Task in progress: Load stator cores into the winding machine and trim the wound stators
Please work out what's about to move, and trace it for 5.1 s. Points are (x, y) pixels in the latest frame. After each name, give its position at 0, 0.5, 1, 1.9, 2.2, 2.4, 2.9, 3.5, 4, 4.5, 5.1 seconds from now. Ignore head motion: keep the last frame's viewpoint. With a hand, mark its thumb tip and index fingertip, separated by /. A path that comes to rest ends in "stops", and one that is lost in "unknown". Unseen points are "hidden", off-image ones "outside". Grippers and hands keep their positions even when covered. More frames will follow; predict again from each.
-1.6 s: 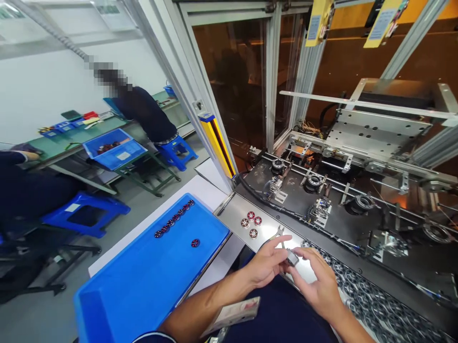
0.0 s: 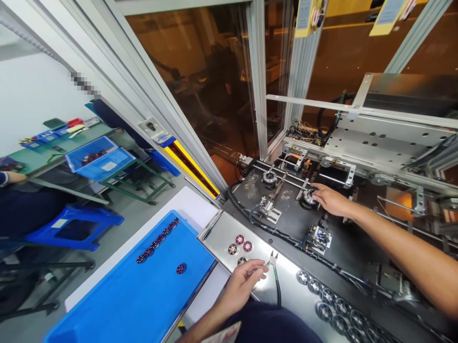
bare grey stator core: (323, 312) (323, 312) (323, 309) outside outside outside (376, 226) (366, 223) (366, 224) (372, 226) (372, 226)
bare grey stator core: (303, 276) (303, 276) (303, 276) (303, 276) (303, 276) (303, 276) (303, 276) (297, 276) (295, 282) outside outside
left hand: (265, 268)/(266, 265) (272, 276)/(274, 270) (313, 334)/(321, 316) outside/(308, 328) outside outside (291, 292)/(302, 279) (299, 286)/(298, 276) (299, 286)/(298, 274) outside/(308, 318) outside
right hand: (308, 200)/(307, 196) (306, 201)/(305, 196) (308, 193)/(310, 189) outside outside outside (381, 227)/(377, 232) (363, 227)/(365, 226) (360, 223)/(363, 221) outside/(312, 341) outside

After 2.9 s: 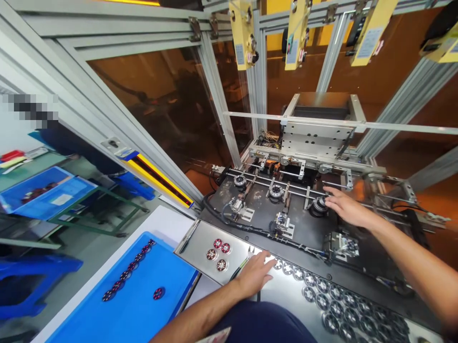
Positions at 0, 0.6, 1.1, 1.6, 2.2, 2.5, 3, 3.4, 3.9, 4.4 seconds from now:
bare grey stator core: (278, 264) (271, 262) (258, 258) (264, 289) (272, 326) (313, 283) (358, 238) (375, 221) stops
left hand: (268, 279)/(276, 264) (273, 271)/(272, 262) (258, 259)/(262, 253) (265, 313)/(263, 278) (265, 331)/(278, 305) (271, 311)/(272, 276) (230, 276)/(228, 266) (239, 274)/(241, 271) (242, 275)/(242, 272) (244, 275)/(242, 272)
right hand: (323, 202)/(324, 208) (318, 208)/(321, 207) (315, 205)/(318, 204) (271, 300)/(257, 285) (274, 337)/outside (324, 286)/(312, 292) unknown

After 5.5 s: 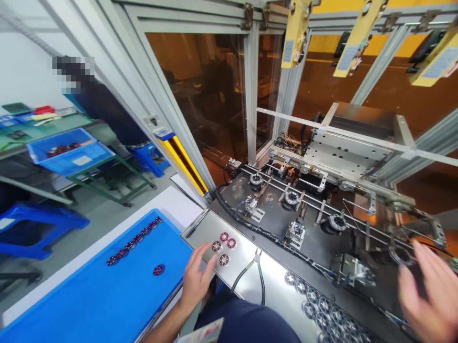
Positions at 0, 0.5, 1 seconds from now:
left hand: (214, 256)/(211, 246) (217, 238)/(214, 230) (219, 241)/(215, 231)

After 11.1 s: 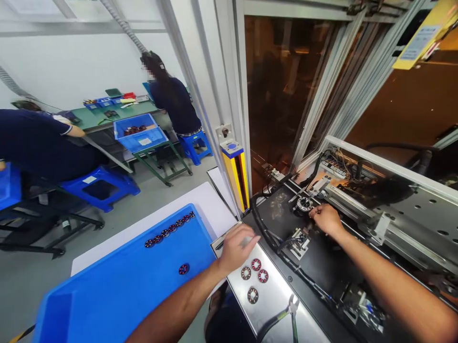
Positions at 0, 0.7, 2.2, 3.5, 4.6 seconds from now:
left hand: (259, 235)/(257, 239) (299, 222)/(308, 208) (349, 269)/(357, 250) (411, 329)/(415, 300) (412, 339)/(440, 320)
right hand: (305, 210)/(309, 209) (304, 199)/(307, 201) (352, 235)/(355, 239) (429, 313)/(433, 321) (424, 292)/(424, 294)

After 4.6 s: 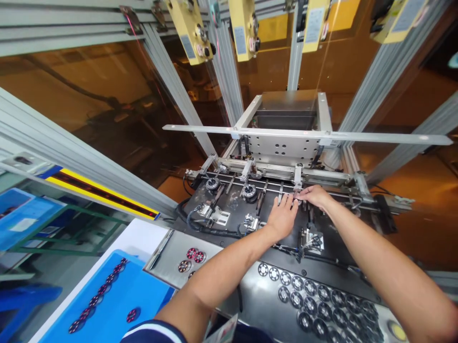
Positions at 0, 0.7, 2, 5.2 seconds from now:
copper-wound stator: (184, 266) (184, 266) (184, 266) outside
left hand: (289, 223)/(298, 202) (337, 228)/(353, 211) (337, 232)/(353, 214) outside
right hand: (294, 192)/(297, 194) (351, 211)/(356, 212) (355, 204)/(358, 207) outside

